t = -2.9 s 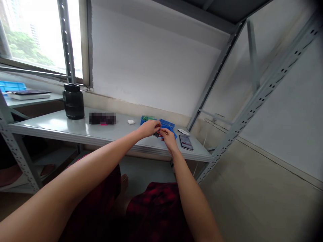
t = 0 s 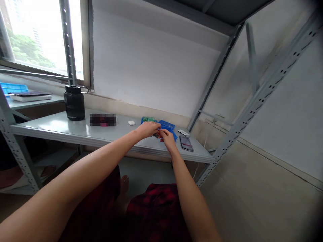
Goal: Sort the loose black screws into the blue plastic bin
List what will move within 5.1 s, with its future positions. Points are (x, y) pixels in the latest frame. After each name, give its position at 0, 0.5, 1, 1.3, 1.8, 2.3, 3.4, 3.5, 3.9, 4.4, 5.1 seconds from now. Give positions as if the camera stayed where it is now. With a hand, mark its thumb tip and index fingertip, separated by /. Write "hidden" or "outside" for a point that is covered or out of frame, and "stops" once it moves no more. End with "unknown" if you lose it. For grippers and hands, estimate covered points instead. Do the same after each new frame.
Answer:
small black screw: (160, 130) (161, 129) (161, 129) (162, 129) (167, 127) hidden hidden hidden hidden hidden hidden
left hand: (159, 131)/(159, 131) (158, 129)/(157, 129) (158, 129)/(157, 129) (158, 129)/(157, 129) (157, 131)/(155, 130) (149, 136)/(147, 136) (149, 140)/(150, 138) (149, 141)/(150, 138) (149, 141)/(149, 139) (149, 140)/(149, 139) (151, 136)/(152, 137)
right hand: (160, 130)/(158, 132) (162, 129)/(161, 131) (164, 127)/(161, 129) (163, 127)/(161, 129) (168, 127)/(166, 128) (168, 130)/(168, 130) (166, 132)/(167, 131) (166, 132)/(166, 131) (164, 132)/(166, 130) (169, 131)/(171, 129) (163, 132)/(161, 131)

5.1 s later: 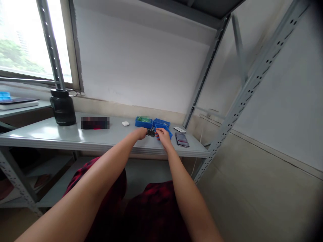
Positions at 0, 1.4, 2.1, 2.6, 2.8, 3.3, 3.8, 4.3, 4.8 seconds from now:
small black screw: (147, 132) (153, 129) stops
left hand: (146, 136)/(147, 137) (151, 131)/(152, 132) (151, 129)/(151, 132) (152, 128)/(153, 129) (152, 127)/(151, 129) (153, 133)/(153, 133) (153, 131)/(153, 132) (153, 128)/(153, 130) (153, 130)/(152, 133)

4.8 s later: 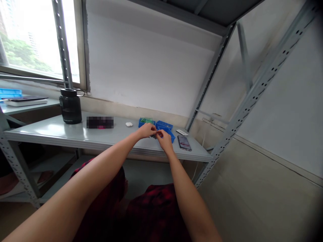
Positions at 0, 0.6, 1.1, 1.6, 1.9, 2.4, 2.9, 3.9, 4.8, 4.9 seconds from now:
left hand: (157, 132)/(155, 135) (158, 132)/(157, 134) (156, 131)/(157, 132) (157, 130)/(156, 131) (156, 130)/(157, 131) (158, 132)/(158, 132) (155, 132)/(155, 133) (142, 136)/(142, 135) (147, 139)/(149, 137) (147, 139)/(149, 137)
right hand: (156, 133)/(155, 134) (159, 130)/(159, 130) (160, 131)/(159, 131) (160, 131)/(159, 132) (160, 132)/(159, 132) (156, 134)/(155, 135) (158, 132)/(157, 133) (166, 136)/(165, 135) (162, 138)/(162, 136) (162, 138)/(162, 136)

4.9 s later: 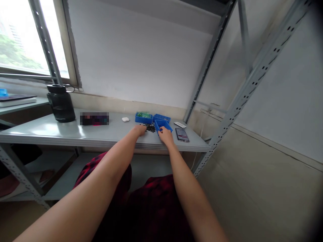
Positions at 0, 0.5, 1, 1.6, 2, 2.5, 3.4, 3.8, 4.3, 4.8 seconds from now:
left hand: (144, 133)/(146, 131) (147, 134)/(147, 134) (147, 137)/(148, 134) (148, 132)/(149, 133) (149, 128)/(150, 130) (149, 126)/(150, 127) (153, 127)/(152, 127) (152, 129)/(155, 126) (153, 127)/(151, 129) (152, 125)/(152, 128)
right hand: (159, 131)/(159, 129) (159, 131)/(159, 129) (157, 132)/(158, 129) (155, 131)/(154, 128) (153, 129)/(151, 130) (153, 128)/(150, 130) (154, 126)/(152, 129) (152, 126)/(151, 130) (156, 125)/(155, 127) (154, 126)/(153, 128)

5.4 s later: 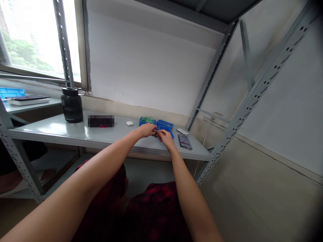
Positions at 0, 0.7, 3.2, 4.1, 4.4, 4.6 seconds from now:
left hand: (155, 133)/(157, 132) (156, 134)/(156, 136) (148, 138)/(151, 136) (149, 140)/(150, 138) stops
right hand: (158, 131)/(156, 133) (160, 131)/(159, 132) (167, 129)/(164, 129) stops

